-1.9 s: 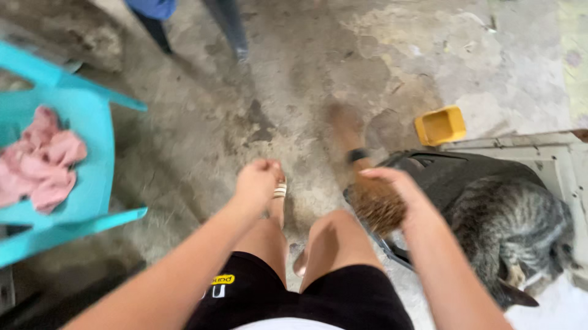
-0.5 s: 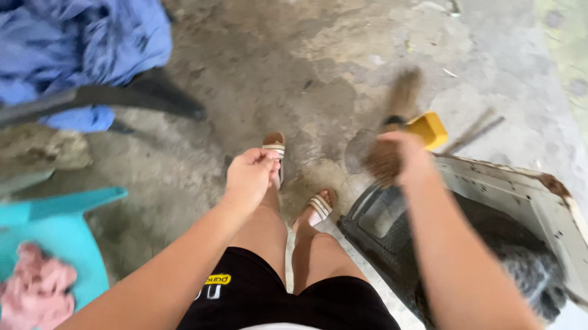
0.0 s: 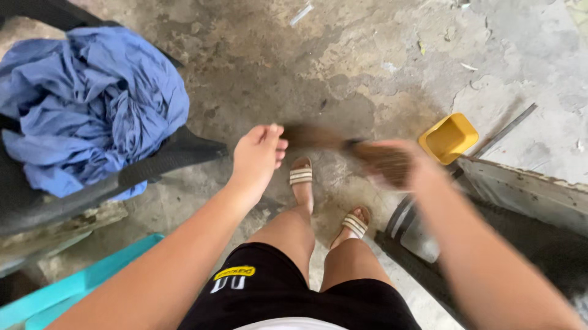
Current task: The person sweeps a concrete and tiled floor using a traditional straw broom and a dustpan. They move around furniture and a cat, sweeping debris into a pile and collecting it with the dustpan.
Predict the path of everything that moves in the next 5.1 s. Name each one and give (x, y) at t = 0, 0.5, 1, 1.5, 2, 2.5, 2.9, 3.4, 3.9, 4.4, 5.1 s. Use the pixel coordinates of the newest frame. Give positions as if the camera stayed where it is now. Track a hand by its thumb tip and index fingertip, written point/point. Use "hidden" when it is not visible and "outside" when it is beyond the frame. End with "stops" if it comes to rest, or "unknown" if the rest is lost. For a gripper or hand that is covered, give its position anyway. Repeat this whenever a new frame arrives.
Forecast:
straw broom with black band: (352, 147) (287, 114) (450, 75) (236, 78) (384, 17) outside outside (295, 34) outside outside outside
small white plastic wrapper: (301, 14) (301, 14) (301, 14) (301, 14) (301, 14) (301, 14) outside (489, 11) stops
left hand: (276, 129)/(285, 134) (257, 111)/(266, 113) (265, 77)/(272, 79) outside outside outside outside outside outside outside outside
right hand: (374, 144)/(370, 156) (311, 125)/(308, 131) (471, 67)/(453, 73) (230, 55)/(225, 67) (374, 24)/(374, 42) outside outside/(336, 1) (320, 36)/(311, 42) outside/(252, 12) outside outside

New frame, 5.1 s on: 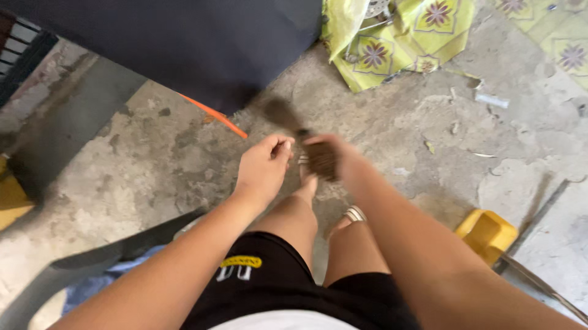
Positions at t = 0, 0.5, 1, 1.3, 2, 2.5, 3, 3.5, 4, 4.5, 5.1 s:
straw broom with black band: (303, 136) (406, 103) (455, 103) (452, 89) outside (499, 216) outside (454, 206) outside (465, 255) outside
left hand: (287, 146)/(291, 144) (289, 87)/(294, 90) (310, 65)/(314, 71) (357, 62)/(358, 69) (517, 48)/(511, 57) outside/(579, 67) outside outside outside outside outside
right hand: (318, 141)/(314, 151) (401, 120)/(400, 132) (474, 105)/(458, 120) (460, 106)/(448, 118) outside (525, 224)/(511, 213) outside (479, 214)/(469, 203) outside (485, 262)/(475, 250) outside

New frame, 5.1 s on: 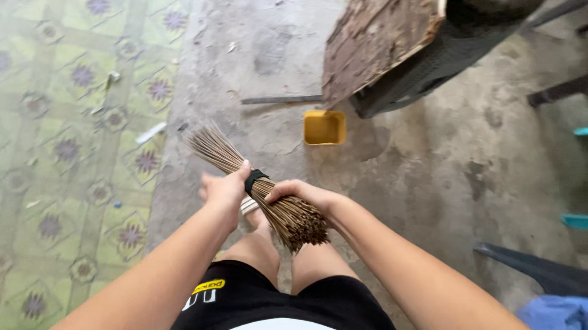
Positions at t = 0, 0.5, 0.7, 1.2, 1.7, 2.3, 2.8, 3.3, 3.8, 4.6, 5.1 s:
straw broom with black band: (256, 182) (270, 136) (265, 119) (265, 107) (244, 116) (261, 151) (452, 219) outside outside outside outside
worn wooden board: (379, 44) (382, 20) (388, 14) (373, 6) outside (419, 116) (507, 248) outside outside outside outside
left hand: (253, 160)/(256, 166) (283, 123)/(280, 127) (283, 116)/(280, 120) (284, 102)/(282, 108) (264, 113)/(261, 120) (276, 126)/(284, 137) (473, 209)/(475, 220) outside outside outside outside
right hand: (269, 196)/(264, 203) (397, 32)/(402, 46) outside outside outside (504, 78)/(505, 83) outside outside outside outside outside

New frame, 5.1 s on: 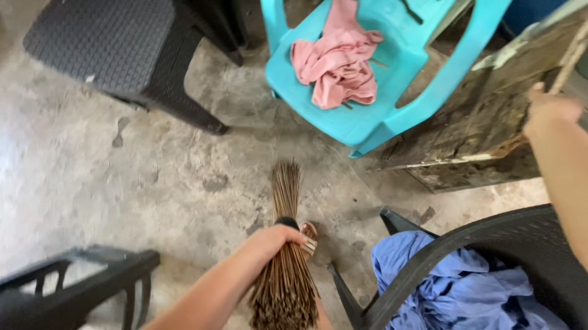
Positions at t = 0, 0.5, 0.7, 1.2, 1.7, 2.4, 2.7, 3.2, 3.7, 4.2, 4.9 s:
straw broom with black band: (287, 225) (298, 225) (299, 226) (284, 307) outside outside outside outside outside outside outside
worn wooden board: (487, 110) (492, 120) (385, 207) stops
left hand: (303, 236)/(303, 240) (315, 230)/(316, 238) (311, 235)/(312, 245) (231, 318)/(235, 301) outside outside outside outside outside outside outside
right hand: (521, 114)/(556, 88) (535, 118)/(585, 110) (443, 157)/(461, 158) (290, 322)/(291, 328) outside outside outside outside outside outside outside

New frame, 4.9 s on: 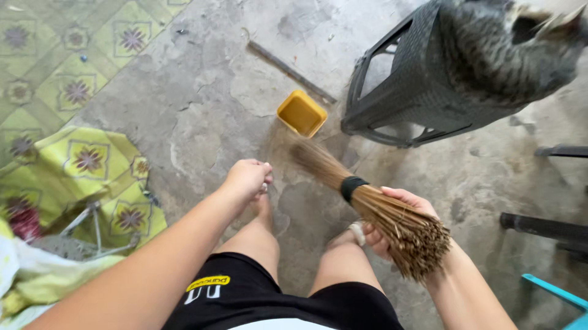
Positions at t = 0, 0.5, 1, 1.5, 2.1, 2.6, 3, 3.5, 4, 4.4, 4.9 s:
straw broom with black band: (353, 189) (200, 82) (209, 62) (220, 65) (220, 69) (219, 70) (274, 97) (375, 227) outside outside outside
yellow plastic container: (301, 114) (301, 114) (298, 113) (305, 123) (300, 122) (300, 116) (339, 190) (386, 329) outside outside outside
long flat dark metal bar: (292, 73) (292, 73) (292, 73) (281, 64) (289, 72) (296, 55) (378, 132) outside outside outside outside
left hand: (274, 162)/(274, 172) (224, 85)/(220, 92) (226, 59)/(211, 63) (233, 65)/(222, 65) (232, 67)/(223, 69) (235, 69)/(227, 74) (287, 86)/(284, 99) (408, 228)/(396, 245) outside outside outside
right hand: (380, 188)/(362, 210) (271, 84)/(263, 98) (309, 93)/(311, 96) (309, 89)/(316, 83) (307, 105)/(313, 100) (320, 110)/(322, 107) (360, 196)/(368, 200) outside outside outside outside

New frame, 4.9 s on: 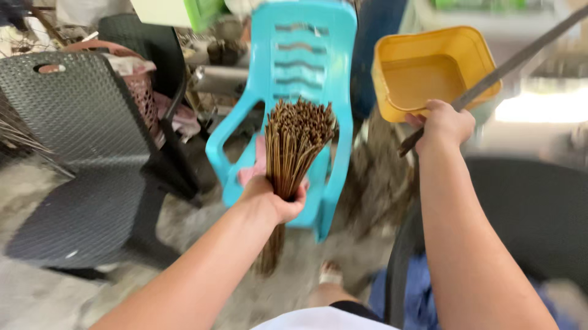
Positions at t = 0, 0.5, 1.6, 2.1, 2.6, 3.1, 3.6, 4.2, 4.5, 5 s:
straw broom with black band: (285, 188) (320, 76) (303, 160) (303, 186) (302, 200) (296, 221) (292, 275) outside outside outside
yellow plastic container: (434, 73) outside hidden hidden hidden hidden hidden hidden hidden hidden
long flat dark metal bar: (501, 73) outside (411, 119) (370, 167) hidden hidden hidden hidden hidden hidden
left hand: (271, 158)/(282, 159) (305, 77)/(310, 77) (296, 155)/(299, 151) (296, 180)/(303, 178) (293, 192)/(289, 197) (282, 215)/(282, 221) outside outside outside outside
right hand: (434, 99)/(441, 98) outside (406, 134)/(398, 142) (375, 165)/(373, 175) (368, 176)/(371, 185) (300, 195)/(299, 212) (269, 279)/(276, 287) outside outside outside

